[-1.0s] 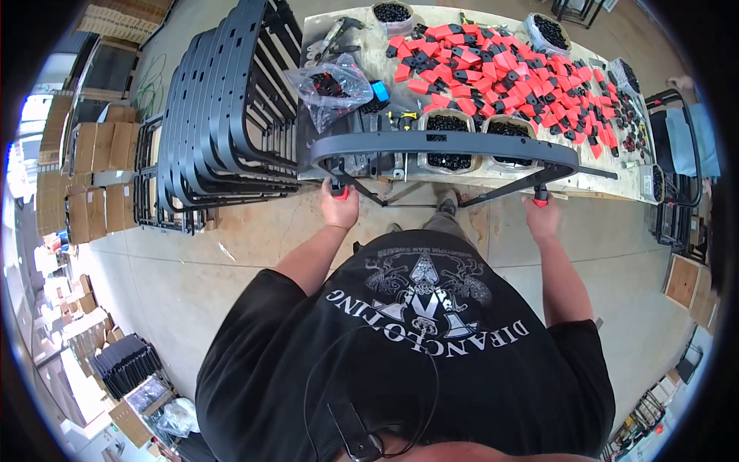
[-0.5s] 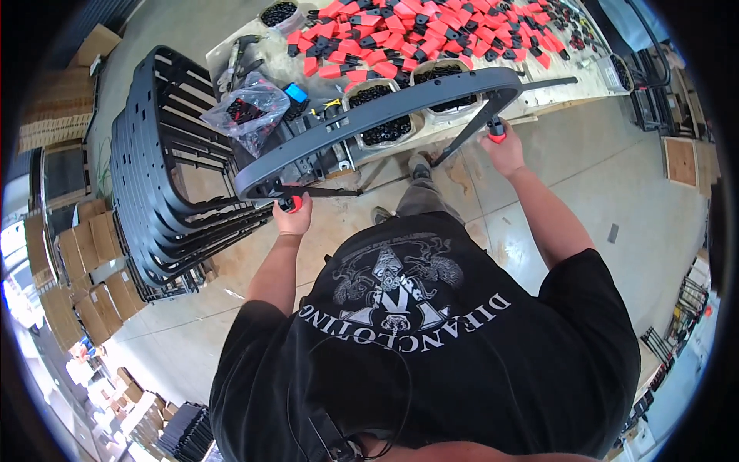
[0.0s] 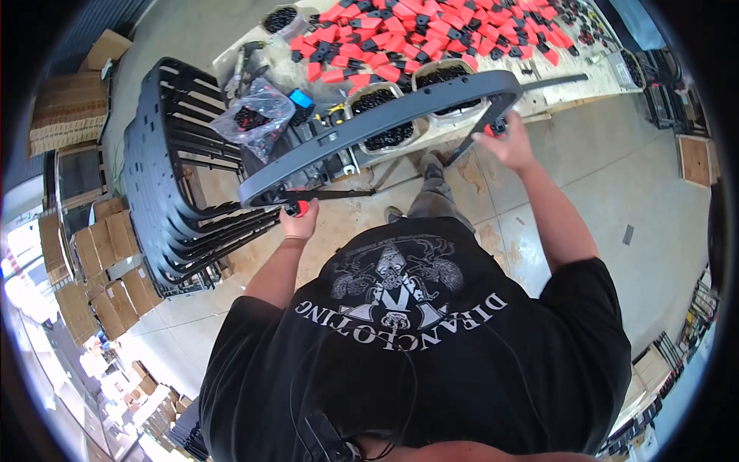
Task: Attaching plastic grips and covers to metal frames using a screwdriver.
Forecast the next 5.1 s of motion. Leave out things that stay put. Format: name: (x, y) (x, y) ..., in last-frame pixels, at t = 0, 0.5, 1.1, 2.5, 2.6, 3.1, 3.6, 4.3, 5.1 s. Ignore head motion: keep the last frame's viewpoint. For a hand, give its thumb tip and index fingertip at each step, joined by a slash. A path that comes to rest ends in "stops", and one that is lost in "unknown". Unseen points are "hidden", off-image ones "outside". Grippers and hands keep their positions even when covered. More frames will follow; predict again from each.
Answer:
black U-shaped metal frame with red grips: (369, 122) (359, 123) (338, 136) stops
small red and black plastic insert: hidden hidden hidden (324, 120) (324, 121) (328, 129) (329, 130) stops
left hand: (315, 201)/(304, 192) (308, 219)/(292, 212) (259, 121)/(257, 115) (320, 136)/(315, 119) (323, 139)/(317, 120) (331, 144)/(320, 129) (327, 145)/(316, 131) (418, 137)/(391, 113) (309, 113)/(310, 113)
right hand: (485, 130)/(502, 113) (303, 29)/(315, 20) (339, 63)/(347, 56) (333, 67)/(343, 59) (332, 66)/(341, 57) (332, 62)/(340, 52) (332, 63)/(339, 53) (331, 57)/(339, 44) (330, 51)/(337, 44)

